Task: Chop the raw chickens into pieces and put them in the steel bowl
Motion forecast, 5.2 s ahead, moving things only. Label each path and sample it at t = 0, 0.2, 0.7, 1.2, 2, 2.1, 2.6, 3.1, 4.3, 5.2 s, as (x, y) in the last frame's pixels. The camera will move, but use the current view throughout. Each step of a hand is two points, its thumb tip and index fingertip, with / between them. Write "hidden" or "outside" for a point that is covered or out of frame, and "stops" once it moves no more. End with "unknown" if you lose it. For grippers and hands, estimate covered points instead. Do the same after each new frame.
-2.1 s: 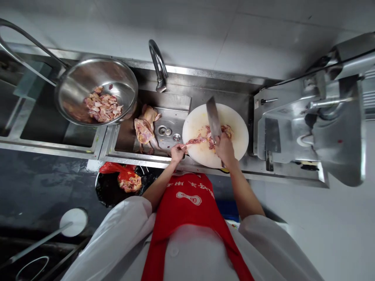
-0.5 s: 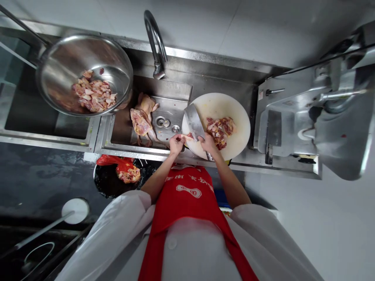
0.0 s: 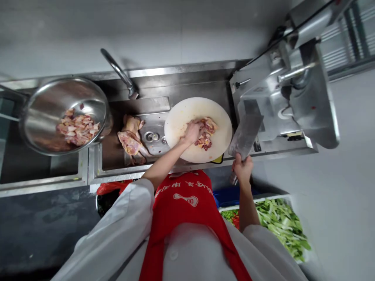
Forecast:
steel cleaver: (246, 136) (257, 155) (242, 149) (190, 137) (203, 126) (207, 113) (194, 127) (204, 114) (197, 142) (197, 137)
raw chicken strip: hidden hidden (207, 113) (175, 118) (186, 143) (190, 141) (187, 142) (190, 141) (184, 140) hidden
raw chicken piece with skin: (210, 123) (210, 123) (207, 109) (175, 115) (178, 126) (178, 126) (178, 126) (178, 126) (178, 126) (178, 138)
left hand: (203, 129)/(205, 128) (211, 129)/(214, 123) (210, 118)/(206, 111) (180, 120)/(172, 118) (183, 147)/(182, 146) (186, 145)/(186, 145) (188, 145)/(189, 144) (186, 146)/(187, 145) (188, 144)/(189, 145) (175, 143)/(179, 139)
right hand: (237, 154)/(237, 155) (247, 169)/(245, 171) (237, 167)/(234, 166) (196, 153)/(195, 151) (209, 144)/(210, 142) (211, 135)/(212, 134) (200, 144)/(202, 140) (206, 139)/(209, 138) (202, 157)/(203, 158) (203, 154)/(205, 154)

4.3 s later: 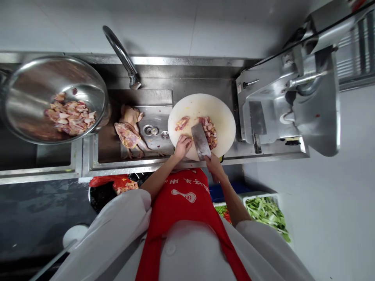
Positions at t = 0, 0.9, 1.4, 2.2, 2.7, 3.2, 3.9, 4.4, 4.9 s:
steel cleaver: (200, 140) (202, 136) (223, 64) (181, 126) (180, 126) (191, 120) (177, 120) (199, 104) (192, 124)
raw chicken piece with skin: (182, 123) (182, 136) (181, 137) (181, 138) (180, 139) (184, 138) (183, 138) (185, 141) (181, 143)
left hand: (192, 143)/(193, 143) (178, 141)/(183, 136) (148, 155)/(149, 153) (175, 139)/(176, 138) (158, 147)/(161, 147) (181, 141)/(182, 140) (181, 142)/(182, 138) (178, 147)/(177, 146) (176, 148)/(174, 148)
right hand: (205, 156)/(206, 157) (207, 154)/(208, 153) (193, 136)/(195, 134) (190, 141)/(191, 142) (186, 141)/(188, 142) (196, 135)/(196, 134) (186, 136)/(187, 136) (205, 126)/(206, 123) (201, 137)/(201, 135)

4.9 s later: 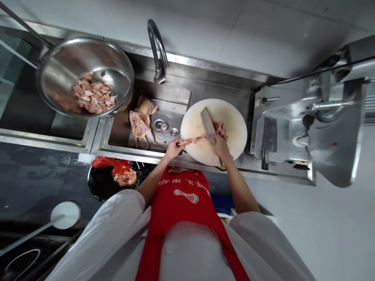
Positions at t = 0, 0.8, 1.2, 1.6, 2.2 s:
steel cleaver: (208, 124) (205, 113) (205, 116) (202, 134) (205, 126)
raw chicken piece with skin: (192, 140) (189, 141) (185, 143) (182, 141) (195, 142)
left hand: (187, 144)/(184, 144) (186, 145)/(182, 143) (184, 144)/(181, 144) (184, 142)/(183, 140) (195, 146)/(197, 145)
right hand: (213, 139)/(214, 137) (206, 137)/(208, 135) (207, 138)/(208, 137) (206, 150)/(207, 149) (209, 144)/(209, 144)

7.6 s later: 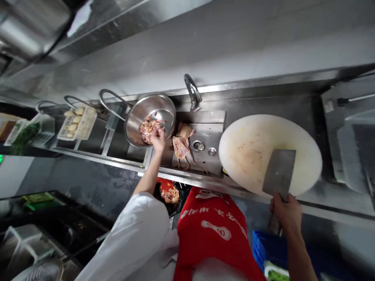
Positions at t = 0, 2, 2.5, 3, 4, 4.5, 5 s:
steel cleaver: hidden (285, 172) (336, 189) (331, 183) (236, 151) stops
raw half chicken: (182, 148) (233, 139) hidden hidden (263, 149) (258, 148) (259, 152)
left hand: (162, 130)/(164, 131) (216, 137)/(219, 138) unknown

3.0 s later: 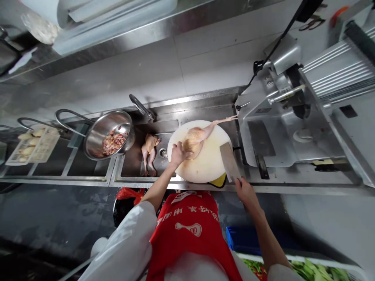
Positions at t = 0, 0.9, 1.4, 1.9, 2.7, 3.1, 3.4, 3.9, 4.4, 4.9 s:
steel cleaver: (230, 162) (171, 149) (173, 151) (168, 149) (170, 150) (163, 124) (168, 155) (170, 155) (180, 163) (178, 165)
raw half chicken: hidden (189, 145) (188, 145) (188, 147) (188, 148) (186, 152) (188, 148) (189, 149) stops
right hand: (236, 180)/(236, 181) (185, 165)/(187, 167) (181, 164)/(184, 165) (178, 163)/(182, 163) (181, 164)/(185, 165) (178, 156)/(182, 155) (179, 166)/(182, 168) (179, 166)/(181, 169) (187, 176)/(190, 178) (188, 180)/(190, 182)

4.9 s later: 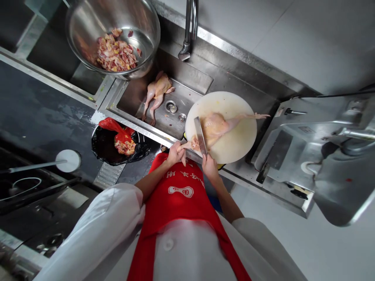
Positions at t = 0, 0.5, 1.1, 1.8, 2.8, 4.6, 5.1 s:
steel cleaver: (200, 136) (204, 158) (331, 135) (360, 141) (363, 146) (248, 162) (247, 154)
raw half chicken: (216, 126) (216, 131) (216, 131) (216, 131) (216, 131) (214, 131) (209, 132)
raw chicken wing: (189, 146) (159, 117) (225, 121) hidden hidden (229, 137) (229, 137)
left hand: (182, 148)/(180, 151) (159, 127)/(158, 131) (223, 118)/(218, 117) (305, 160)/(312, 127) (315, 161)/(316, 128) (219, 132)/(221, 117) (217, 131)/(217, 123)
right hand: (206, 157)/(205, 158) (209, 175)/(208, 179) (286, 159)/(275, 166) (299, 173)/(284, 174) (295, 182)/(281, 182) (242, 177)/(239, 178) (237, 172)/(236, 168)

